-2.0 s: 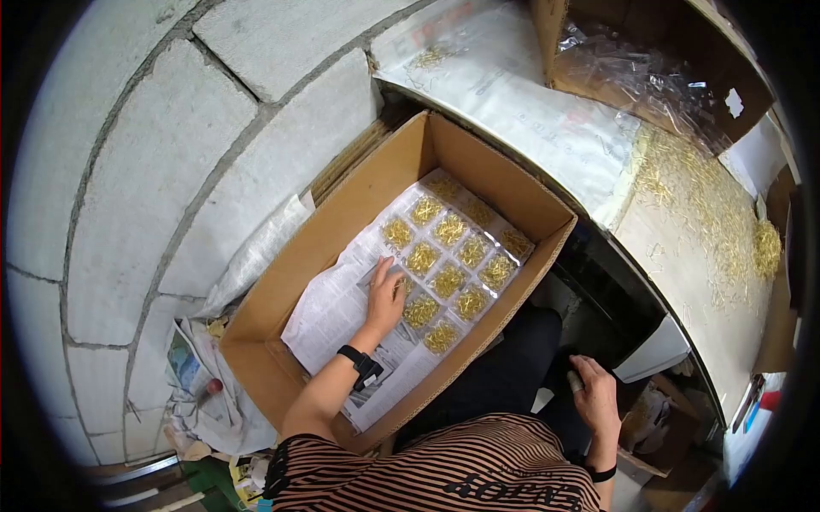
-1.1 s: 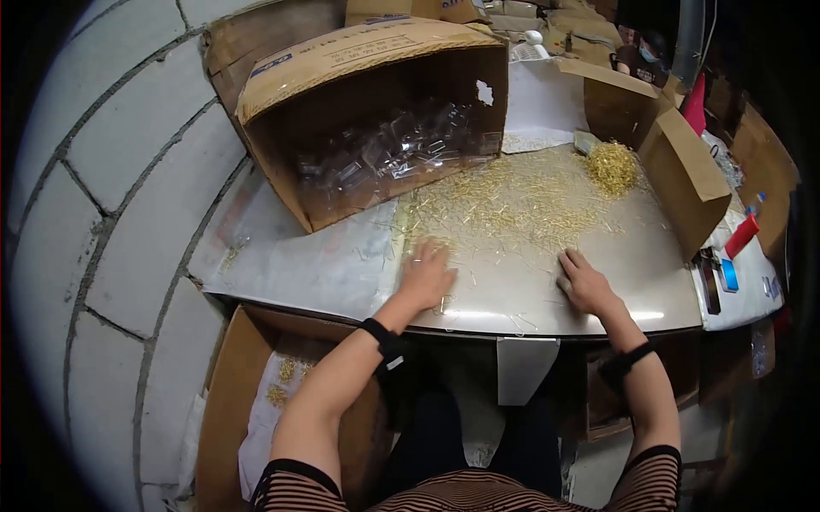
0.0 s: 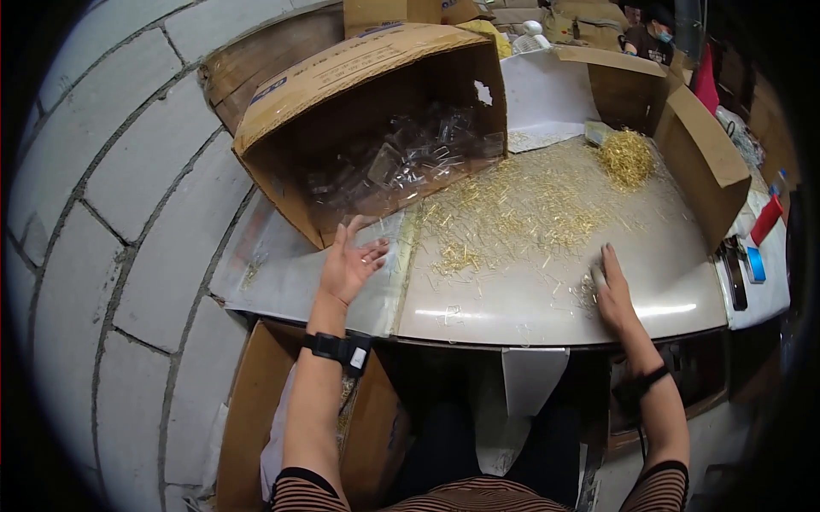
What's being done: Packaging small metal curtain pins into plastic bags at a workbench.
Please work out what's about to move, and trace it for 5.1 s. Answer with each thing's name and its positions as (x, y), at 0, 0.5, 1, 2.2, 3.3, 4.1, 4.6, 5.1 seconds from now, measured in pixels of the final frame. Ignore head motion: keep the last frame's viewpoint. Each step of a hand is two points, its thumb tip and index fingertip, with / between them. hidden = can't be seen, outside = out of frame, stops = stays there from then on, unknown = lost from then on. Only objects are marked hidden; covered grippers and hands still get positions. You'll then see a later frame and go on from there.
clear plastic pin box: (368, 241) (506, 386) (473, 418) (513, 424) (514, 423) (475, 434) (469, 430) (487, 427)
left hand: (346, 227)/(367, 223) (471, 382)/(510, 369) (464, 412)/(472, 405) (500, 393)/(520, 398) (502, 397)/(520, 401) (467, 404)/(481, 409) (461, 418)/(469, 417) (480, 407)/(490, 413)
right hand: (591, 270)/(597, 249) (504, 380)/(504, 359) (581, 277)/(598, 253) (555, 377)/(546, 348) (542, 413)/(534, 391) (485, 445)/(477, 416) (488, 302)/(480, 281) (529, 306)/(532, 277)

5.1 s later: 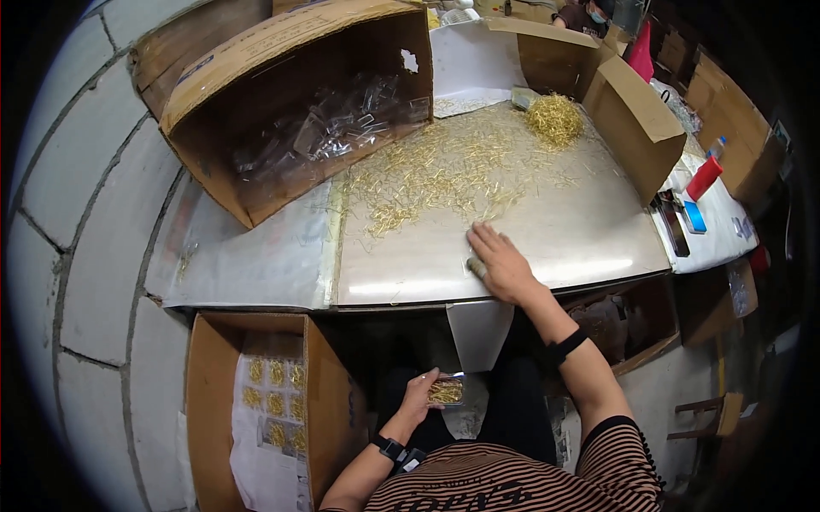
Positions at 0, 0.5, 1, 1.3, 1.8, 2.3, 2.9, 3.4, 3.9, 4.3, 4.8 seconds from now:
clear plastic pin box: (446, 390) (458, 387) (476, 380) (473, 378) (481, 404) (482, 408) (489, 415) (485, 405) (492, 414) (492, 407) (479, 403)
left hand: (436, 371)/(447, 376) (451, 376)/(457, 371) (461, 358)/(475, 361) (453, 352)/(470, 353) (462, 382)/(481, 389) (467, 381)/(485, 384) (471, 390)/(491, 397) (463, 384)/(482, 384) (481, 394)/(492, 392) (477, 388)/(489, 384) (463, 388)/(474, 379)
right hand: (471, 262)/(471, 234) (511, 254)/(509, 233) (485, 258)/(489, 237) (484, 344)/(476, 321) (511, 393)/(508, 377) (497, 426)/(483, 404) (492, 395)/(487, 389) (511, 408)/(509, 373) (497, 415)/(492, 389) (491, 410)/(491, 379) (489, 419)/(486, 383)

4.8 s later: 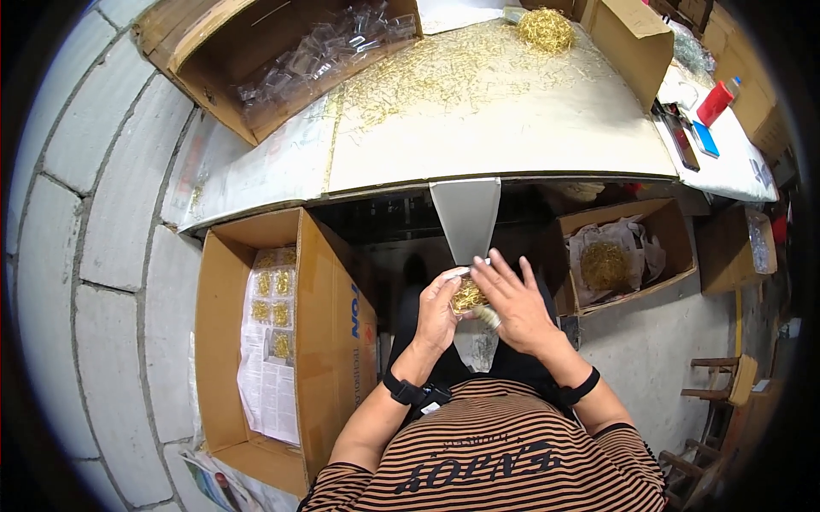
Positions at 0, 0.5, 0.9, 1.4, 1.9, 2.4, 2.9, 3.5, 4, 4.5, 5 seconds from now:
clear plastic pin box: (470, 294) (469, 292) (458, 293) (432, 262) (395, 233) (394, 235) (339, 243) (256, 343) (260, 335) stops
left hand: (454, 278)/(466, 270) (447, 274)/(468, 267) (440, 277)/(459, 271) (408, 244)/(433, 242) (386, 219)/(400, 218) (384, 220)/(400, 218) (323, 222)/(361, 211) (252, 349)/(258, 346) (274, 350)/(277, 353) (256, 385)/(260, 384) (273, 115)/(272, 114)
right hand: (482, 314)/(475, 270) (470, 312)/(470, 265) (474, 309)/(460, 273) (463, 285)/(451, 247) (419, 271)/(403, 229) (416, 261)/(406, 235) (339, 251)/(314, 200) (428, 244)/(410, 222) (429, 276)/(413, 259) (471, 204)/(458, 181) (477, 124)/(463, 105)

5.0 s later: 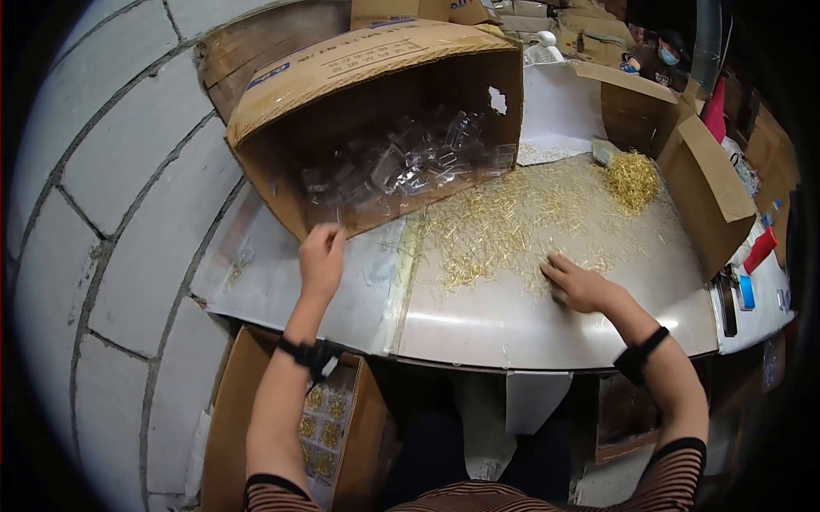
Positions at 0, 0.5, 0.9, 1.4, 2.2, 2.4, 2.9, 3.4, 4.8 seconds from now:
clear plastic pin box: hidden (357, 174) (465, 371) (510, 439) (504, 442) (498, 453) (511, 469) (514, 468) (504, 466)
left hand: (342, 234)/(341, 230) (368, 174)/(368, 174) (446, 358)/(455, 340) (502, 409)/(522, 413) (490, 418)/(509, 420) (493, 429)/(508, 434) (506, 451)/(519, 450) (509, 443)/(518, 444) (491, 441)/(512, 437)
right hand: (555, 292)/(543, 264) (634, 292)/(642, 276) (568, 302)/(570, 280) (525, 352)/(527, 322) (530, 453)/(522, 430) (522, 467)/(510, 449) (528, 454)/(527, 449) (537, 461)/(541, 442) (502, 474)/(512, 438)

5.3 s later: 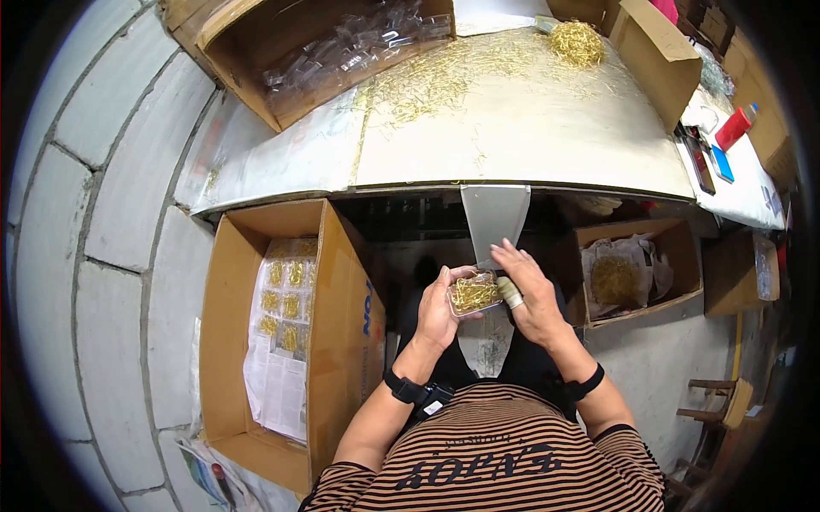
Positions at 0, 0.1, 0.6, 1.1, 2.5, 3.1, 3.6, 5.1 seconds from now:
clear plastic pin box: (474, 293) (473, 296) (473, 289) (383, 268) (309, 306) (337, 389) hidden hidden
left hand: (442, 268)/(474, 269) (444, 271)/(474, 273) (448, 271)/(468, 268) (366, 265)/(374, 248) (292, 286)/(315, 280) (321, 389)/(324, 390) (302, 368)/(301, 368) (353, 71)/(348, 69)
right hand: (501, 285)/(495, 253) (499, 291)/(491, 262) (494, 303)/(492, 260) (443, 297)/(428, 256) (344, 325)/(308, 297) (434, 261)/(409, 239) (467, 242)/(443, 215) (605, 200)/(595, 169)

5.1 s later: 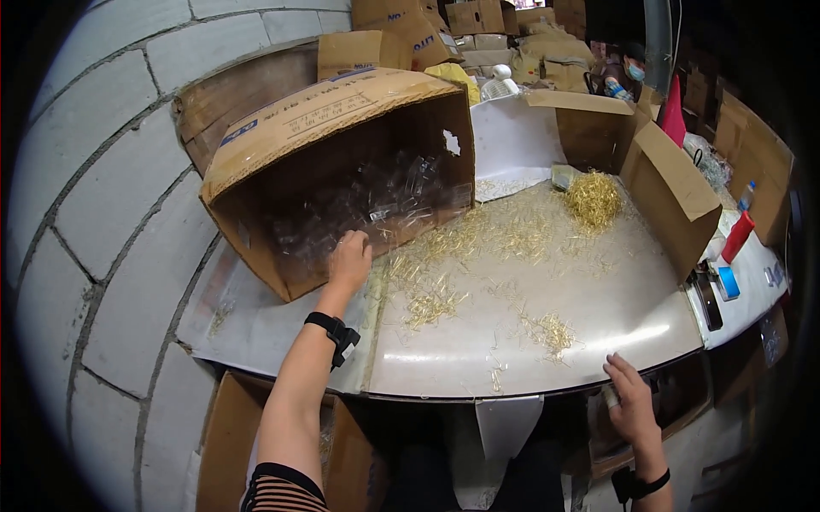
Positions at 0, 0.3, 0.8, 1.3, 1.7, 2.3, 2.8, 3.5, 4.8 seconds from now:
clear plastic pin box: hidden (373, 232) (354, 230) (401, 357) (442, 471) (496, 464) (498, 481) (503, 488) (500, 493)
left hand: (369, 246)/(364, 242) (384, 240)/(368, 232) (358, 236)/(354, 212) (382, 332)/(410, 323) (434, 465)/(442, 456) (482, 433)/(504, 438) (490, 460)/(505, 463) (499, 469)/(510, 467) (480, 471)/(504, 471)
right hand: (616, 393)/(610, 367) (615, 419)/(613, 394) (607, 393)/(607, 370) (517, 304)/(539, 278) (502, 332)/(500, 314) (524, 433)/(513, 408) (529, 478)/(521, 461) (516, 495)/(509, 485) (520, 491)/(528, 461)

